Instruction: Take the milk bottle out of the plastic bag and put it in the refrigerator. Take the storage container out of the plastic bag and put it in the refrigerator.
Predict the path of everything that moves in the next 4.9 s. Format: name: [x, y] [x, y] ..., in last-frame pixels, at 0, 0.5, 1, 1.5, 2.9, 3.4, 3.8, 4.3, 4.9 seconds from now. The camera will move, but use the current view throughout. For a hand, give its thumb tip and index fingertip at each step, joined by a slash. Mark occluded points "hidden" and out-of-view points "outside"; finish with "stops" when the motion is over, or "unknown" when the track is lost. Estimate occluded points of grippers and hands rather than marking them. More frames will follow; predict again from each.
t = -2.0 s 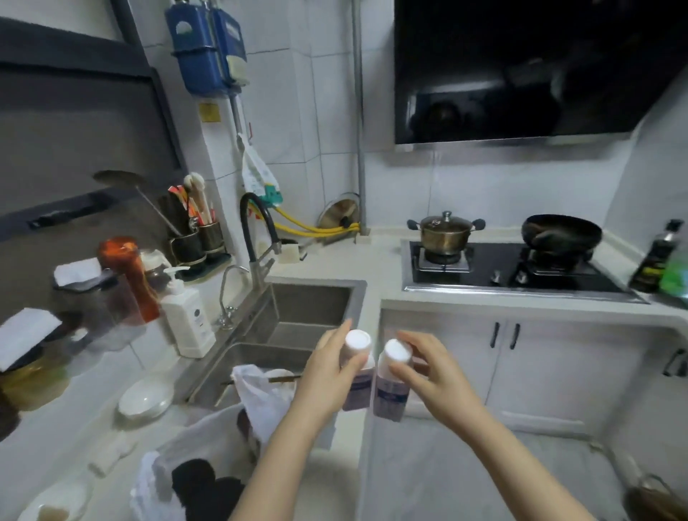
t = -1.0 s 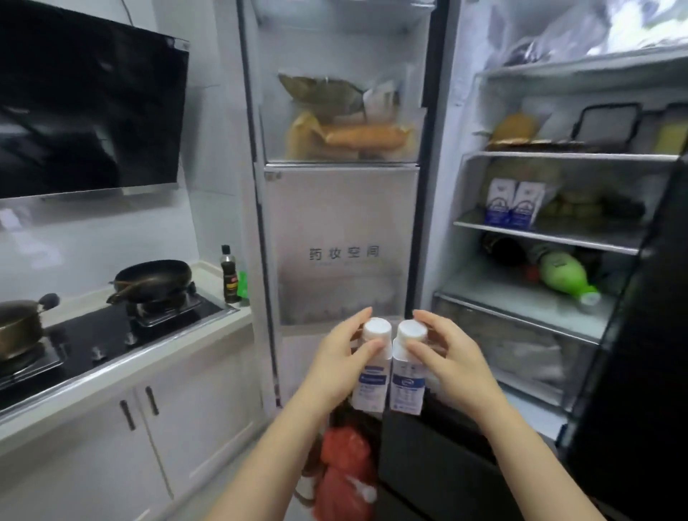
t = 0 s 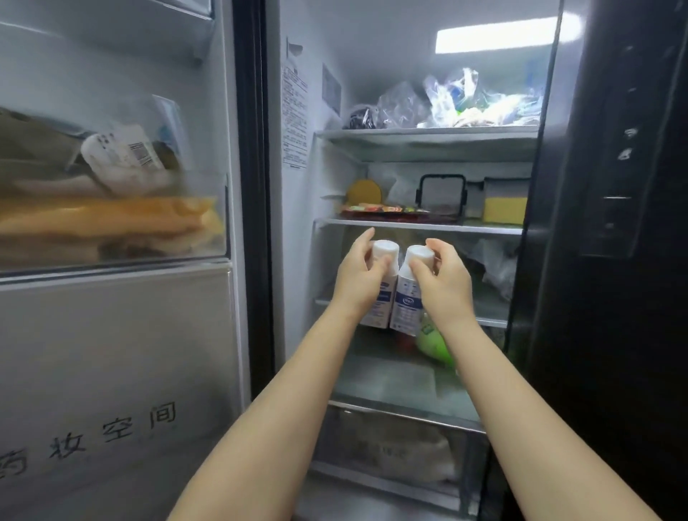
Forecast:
white milk bottle with blue band: [381, 287] [390, 275] [390, 273] [388, 270] [387, 269] [387, 269] [387, 269] hidden hidden
white milk bottle with round blue logo: [412, 291] [416, 277] [417, 276] [414, 272] [414, 270] [414, 270] [414, 270] hidden hidden
left hand: [386, 254]/[371, 227] [391, 244]/[381, 225] [390, 288]/[383, 251] [385, 291]/[382, 251] [383, 409]/[367, 415] outside outside unknown
right hand: [415, 257]/[427, 236] [416, 248]/[430, 232] [413, 288]/[431, 253] [411, 294]/[422, 255] [392, 440]/[398, 409] outside outside unknown

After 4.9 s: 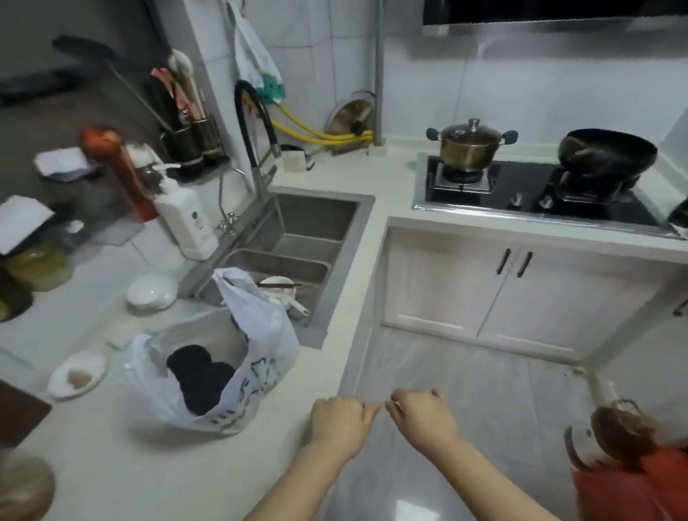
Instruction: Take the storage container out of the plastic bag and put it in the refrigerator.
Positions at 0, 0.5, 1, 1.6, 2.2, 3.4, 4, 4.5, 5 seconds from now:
small black-lidded container with green label: [190, 365] [190, 365] [190, 365] [190, 365] [190, 365] [170, 306] [338, 297] outside outside
large black-lidded container with orange label: [209, 389] [209, 389] [209, 389] [202, 385] [195, 368] [204, 305] [413, 317] outside outside
white plastic bag: [215, 360] [215, 360] [235, 361] [247, 362] [240, 377] [183, 375] [183, 375] [183, 375] hidden
left hand: [374, 400]/[353, 413] [254, 377]/[243, 398] [189, 360]/[196, 344] [193, 360]/[182, 346] [184, 381]/[172, 340] [181, 315]/[170, 274] [367, 301]/[342, 226] outside outside
right hand: [391, 397]/[398, 411] [281, 368]/[283, 370] [208, 370]/[214, 369] [200, 410]/[213, 382] [186, 386]/[198, 347] [196, 313]/[216, 257] [400, 312]/[433, 263] outside unknown

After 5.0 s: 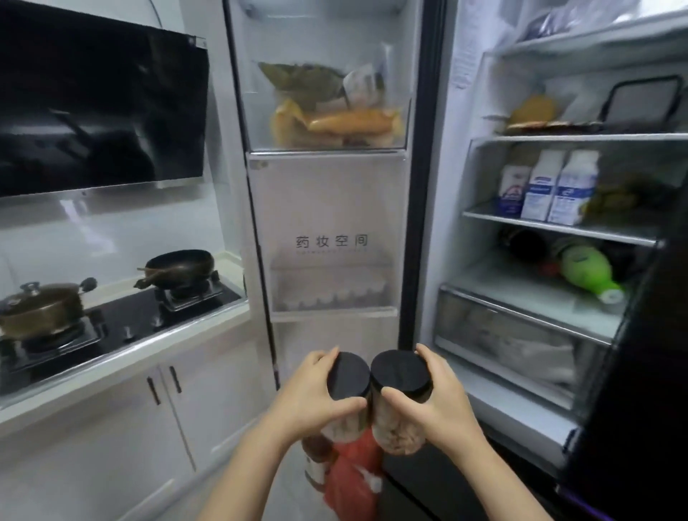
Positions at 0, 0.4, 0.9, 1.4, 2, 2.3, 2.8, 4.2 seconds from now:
small black-lidded container with green label: [346, 397] [409, 351] [458, 282] [507, 221] [543, 193] [557, 193] [562, 196] [585, 189]
large black-lidded container with orange label: [400, 402] [462, 366] [510, 297] [559, 227] [590, 201] [604, 200] [612, 198] [642, 189]
left hand: [370, 397]/[338, 338] [432, 354]/[411, 297] [484, 279]/[463, 232] [534, 214]/[507, 177] [574, 179]/[552, 149] [590, 174]/[571, 159] [577, 184]/[563, 160] [585, 205]/[593, 171]
right hand: [383, 389]/[413, 338] [446, 350]/[490, 315] [498, 274]/[556, 243] [547, 204]/[599, 181] [584, 170]/[635, 155] [599, 166]/[642, 160] [610, 174]/[656, 156] [587, 211]/[611, 199]

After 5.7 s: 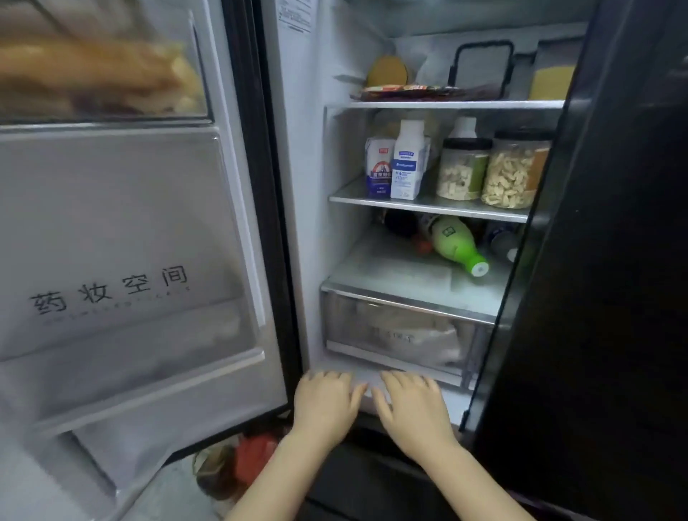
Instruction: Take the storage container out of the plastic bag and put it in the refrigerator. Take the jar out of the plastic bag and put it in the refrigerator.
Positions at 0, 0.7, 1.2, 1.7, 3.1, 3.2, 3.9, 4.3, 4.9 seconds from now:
left hand: [364, 379]/[352, 380] outside outside unknown
right hand: [375, 390]/[383, 386] outside outside outside unknown

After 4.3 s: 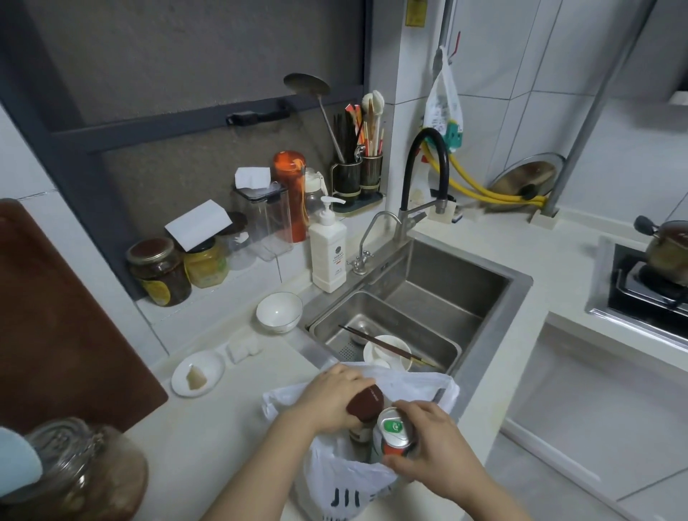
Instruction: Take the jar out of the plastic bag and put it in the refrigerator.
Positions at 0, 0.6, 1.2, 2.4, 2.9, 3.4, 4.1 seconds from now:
brown-lidded glass jar: [363, 411] [337, 387] [371, 376] hidden hidden hidden hidden
green drink can: [392, 438] [377, 432] [460, 446] hidden hidden hidden hidden
left hand: [362, 419]/[375, 374] [347, 395]/[344, 337] [401, 380]/[381, 290] unknown
right hand: [381, 454]/[387, 396] [366, 436]/[378, 375] [450, 442]/[484, 363] unknown

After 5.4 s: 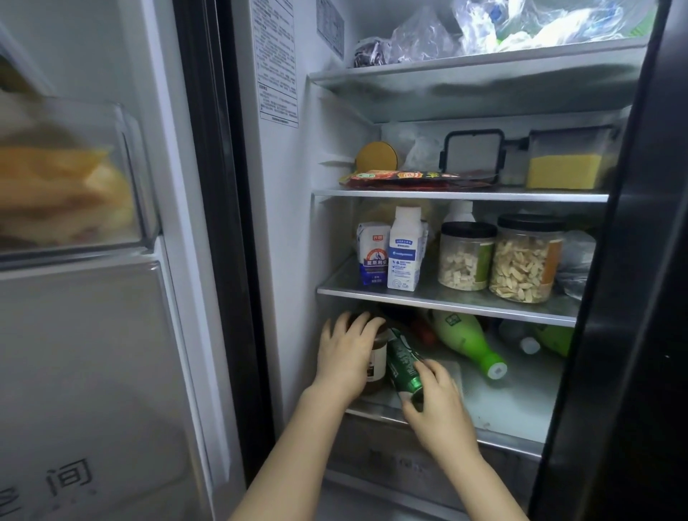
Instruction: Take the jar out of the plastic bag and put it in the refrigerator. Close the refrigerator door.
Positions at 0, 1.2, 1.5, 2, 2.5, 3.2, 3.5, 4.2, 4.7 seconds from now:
green drink can: [404, 367] [403, 345] [406, 357] [406, 357] [406, 357] [406, 357] [406, 357] [406, 357] hidden
refrigerator door: [91, 322] [91, 322] [91, 322] [91, 322] [91, 322] [91, 322] [99, 318] [100, 321] [169, 332]
left hand: [359, 350]/[378, 308] [384, 333]/[378, 310] [374, 370]/[358, 346] [365, 518]/[363, 459] outside unknown
right hand: [404, 390]/[415, 354] [397, 372]/[411, 343] [403, 387]/[421, 358] [389, 500]/[408, 452] outside unknown

